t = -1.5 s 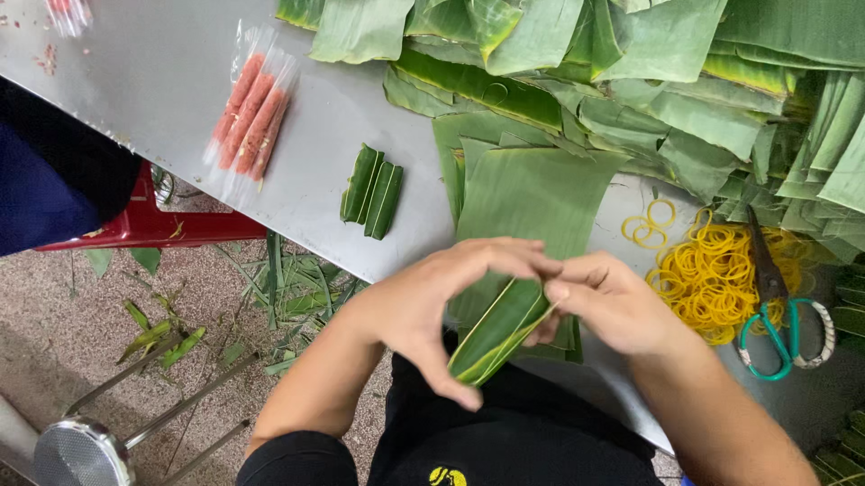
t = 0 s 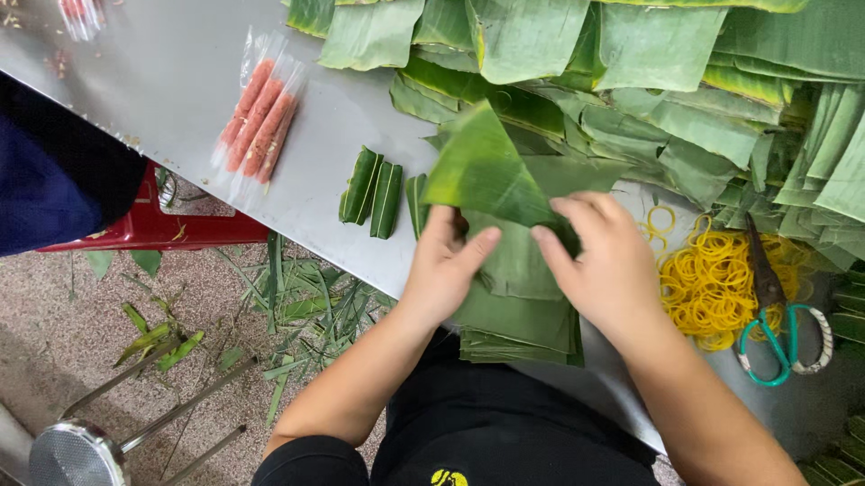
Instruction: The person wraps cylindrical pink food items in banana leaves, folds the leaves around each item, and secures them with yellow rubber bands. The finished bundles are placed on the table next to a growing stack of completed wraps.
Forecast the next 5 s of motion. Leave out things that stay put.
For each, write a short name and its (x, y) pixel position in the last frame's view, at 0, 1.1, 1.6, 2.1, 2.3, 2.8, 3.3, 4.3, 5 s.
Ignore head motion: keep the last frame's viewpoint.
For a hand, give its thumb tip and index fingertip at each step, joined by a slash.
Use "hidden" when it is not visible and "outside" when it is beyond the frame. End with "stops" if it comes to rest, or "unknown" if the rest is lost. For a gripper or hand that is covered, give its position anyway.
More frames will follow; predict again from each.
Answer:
torn banana leaf piece: (493, 182) (505, 222) (510, 242) (573, 258) (536, 309) (525, 332) (598, 211) (542, 237) (540, 232)
pink meat stick in plastic: (265, 134) (265, 134) (265, 134) (265, 134) (265, 134) (265, 134) (265, 134) (292, 124) (524, 282)
left hand: (490, 235)/(473, 182) (474, 219)/(480, 207) (493, 226)/(504, 216) (527, 305)/(551, 294) (511, 241)/(541, 238) (549, 331)/(552, 318) (498, 345)/(518, 305) (320, 147)/(313, 134) (485, 274)/(500, 280)
right hand: (533, 237)/(554, 199) (599, 233)/(581, 278) (608, 259)/(589, 218) (594, 243)/(625, 147) (541, 323)/(527, 287) (536, 302)/(561, 289) (619, 258)/(623, 234) (515, 312)/(509, 272) (562, 287)/(558, 295)

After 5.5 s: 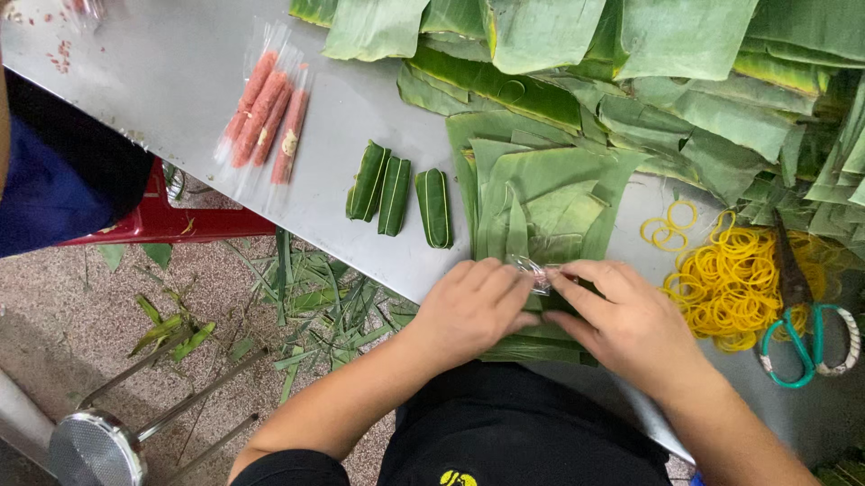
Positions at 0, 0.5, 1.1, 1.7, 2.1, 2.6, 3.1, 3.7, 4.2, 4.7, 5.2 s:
torn banana leaf piece: (547, 227) (547, 237) (536, 251) (547, 266) hidden hidden hidden hidden hidden hidden hidden
banana leaf wrapper with yellow edge: (557, 166) (557, 166) (557, 166) (557, 224) (560, 232) (564, 214) (537, 231) (521, 282) (491, 277) (540, 299) (531, 297)
left hand: (528, 314)/(526, 281) (527, 287)/(533, 261) (516, 337)/(520, 325) (532, 291)/(535, 266) (540, 272)/(538, 253) (547, 247)/(550, 214) (549, 257)/(534, 189) (535, 301)/(544, 260) (522, 294)/(509, 231) (519, 368)/(531, 229) (531, 345)/(538, 233)
right hand: (557, 314)/(559, 281) (555, 287)/(562, 261) (551, 284)/(547, 251) (551, 306)/(556, 273) (559, 284)/(567, 258) (567, 254)/(567, 223) (590, 248)/(580, 207) (562, 290)/(572, 218) (524, 337)/(508, 289) (545, 354)/(547, 272) (543, 319)/(529, 276)

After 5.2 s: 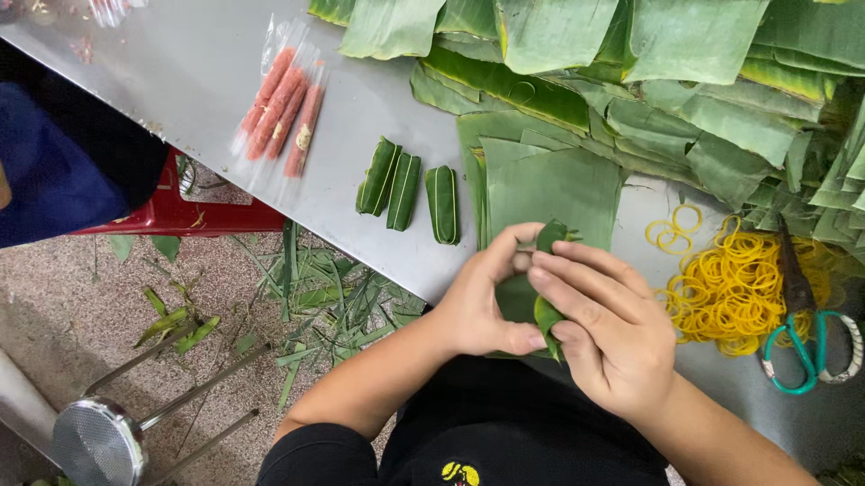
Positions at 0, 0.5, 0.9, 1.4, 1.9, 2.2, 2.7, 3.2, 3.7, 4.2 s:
banana leaf wrapper with yellow edge: (547, 290) (563, 332) (563, 310) (586, 302) (567, 311) (560, 312) (538, 307) (525, 260) (498, 248) (557, 248)
yellow rubber band: hidden hidden hidden hidden hidden (668, 242) (581, 271) (521, 273) (550, 285) (577, 288)
left hand: (541, 341)/(548, 231) (532, 330)/(562, 262) (550, 335)/(574, 287) (537, 306)/(591, 292) (554, 352)/(569, 269) (547, 363)/(550, 257) (526, 377)/(567, 248) (521, 320)/(499, 198) (519, 297)/(455, 188) (566, 312)/(543, 194)
right hand: (553, 315)/(540, 273) (545, 330)/(542, 311) (538, 345)/(543, 306) (596, 311)/(583, 288) (591, 280)/(578, 267) (674, 239)/(684, 238) (587, 289)/(586, 286) (551, 340)/(555, 337) (678, 327)/(611, 308) (571, 309)/(556, 259)

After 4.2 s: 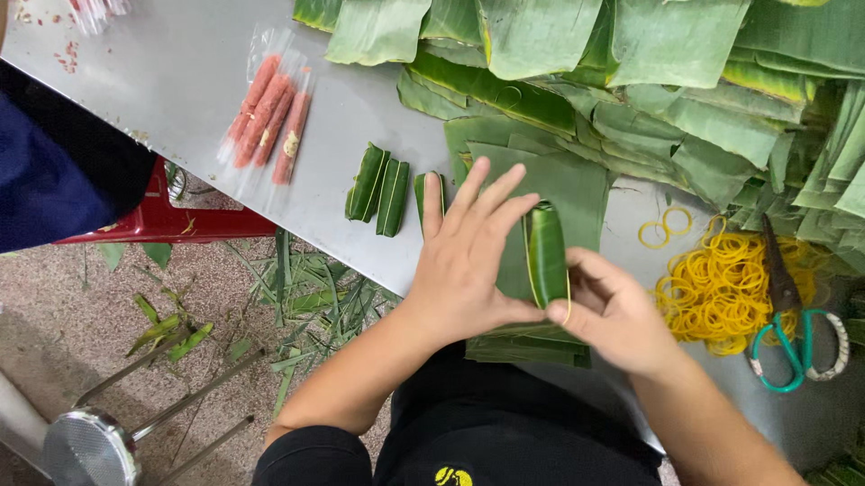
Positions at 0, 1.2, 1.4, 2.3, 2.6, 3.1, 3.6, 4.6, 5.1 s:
banana leaf bundle: (426, 193) (427, 188) (415, 174) hidden hidden hidden (419, 180) stops
banana leaf bundle: (366, 182) (356, 182) (338, 175) hidden hidden (345, 172) stops
banana leaf bundle: (392, 197) (378, 178) (364, 165) hidden hidden (369, 179) stops
banana leaf wrapper with yellow edge: (546, 255) (404, 186) (390, 172) hidden hidden hidden hidden (392, 187) (392, 187)
large banana leaf: hidden outside (615, 0) (533, 174) (472, 100) (570, 87) (666, 53) (639, 55) (639, 55)
long banana leaf strip: hidden hidden hidden hidden hidden (380, 113) (326, 126) (515, 340) (618, 270)
left hand: (555, 318)/(530, 204) (449, 232)/(455, 191) (437, 213)/(437, 171) (332, 257)/(327, 203) (365, 199)/(281, 172) (419, 165)/(428, 142) (388, 207)/(388, 184) (538, 300)/(542, 284) (427, 221)/(423, 200)
right hand: (560, 315)/(546, 266) outside (769, 3)/outside (676, 132)/(663, 116) (753, 33)/(743, 0) (778, 98)/(779, 65) (782, 74)/(773, 61) (556, 292)/(565, 253) (634, 271)/(626, 251)

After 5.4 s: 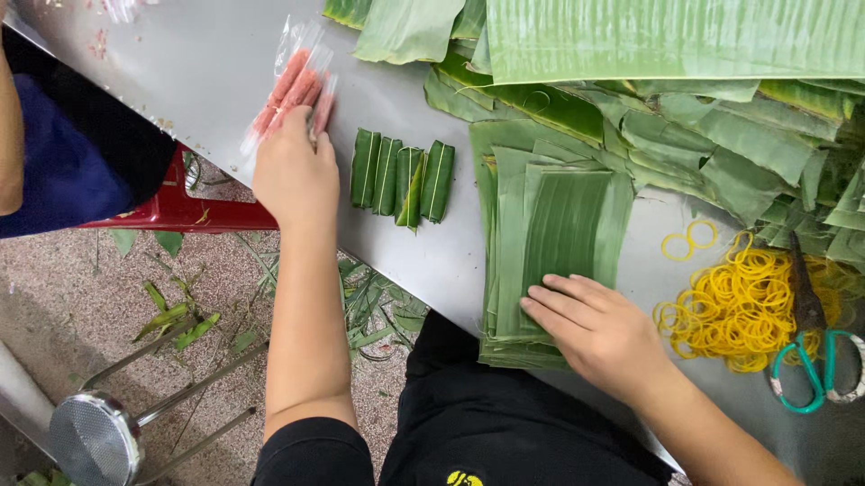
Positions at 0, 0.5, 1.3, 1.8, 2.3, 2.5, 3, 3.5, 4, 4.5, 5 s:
pink meat stick in plastic: (322, 115) (539, 275) (568, 268) hidden hidden hidden hidden (539, 274) (530, 276) hidden hidden
left hand: (324, 129)/(307, 102) (502, 263)/(523, 254) (536, 329)/(546, 283) (545, 279)/(552, 263) (561, 302)/(559, 286) (558, 304)/(564, 282) (565, 308)/(561, 302) (430, 302)/(434, 286) (452, 318)/(459, 299) (532, 297)/(564, 271) (540, 279)/(554, 266)
right hand: (545, 327)/(530, 298) (585, 298)/(560, 292) (571, 326)/(566, 279) (570, 300)/(572, 277) (571, 307)/(563, 274) (570, 306)/(565, 273) (572, 302)/(565, 270) (571, 301)/(568, 271) (573, 302)/(569, 273) (572, 304)/(575, 277) (573, 286)/(575, 263)

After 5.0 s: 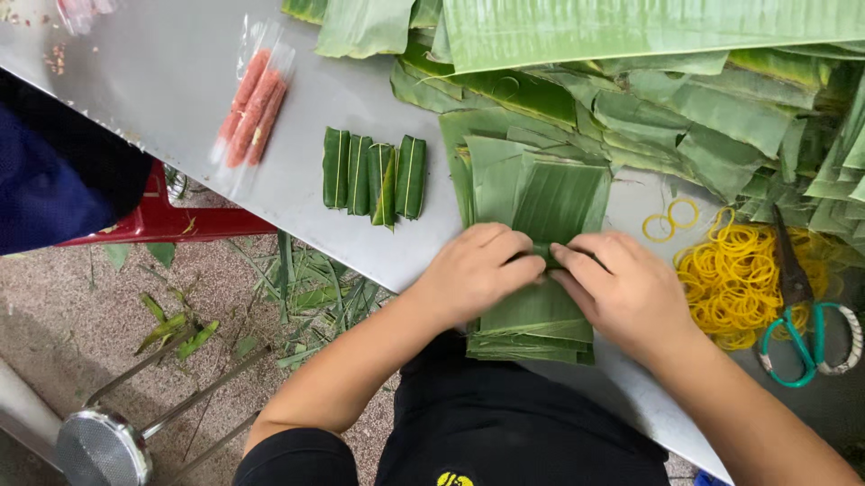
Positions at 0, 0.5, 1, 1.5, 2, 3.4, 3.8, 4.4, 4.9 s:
long banana leaf strip: (554, 216) (559, 196) (555, 188) (528, 262) (538, 251) hidden hidden hidden hidden
pink meat stick in plastic: hidden hidden (522, 192) (493, 261) hidden hidden hidden hidden hidden
banana leaf wrapper sheet: (495, 186) (495, 186) (495, 186) (495, 186) (550, 217) (538, 211) (534, 192) (541, 171) (525, 291)
left hand: (522, 271)/(534, 257) (533, 232)/(540, 217) (513, 325)/(529, 302) (505, 316)/(529, 297) (505, 346)/(532, 284) (536, 234)/(530, 214) (525, 216)/(526, 188) (520, 193)/(536, 149) (538, 312)/(544, 269)
right hand: (555, 276)/(555, 253) (571, 237)/(571, 208) (574, 230)/(572, 198) (563, 330)/(545, 261) (564, 327)/(547, 260) (555, 257)/(555, 225) (560, 226)/(549, 199) (545, 197)/(548, 150) (552, 274)/(534, 222)

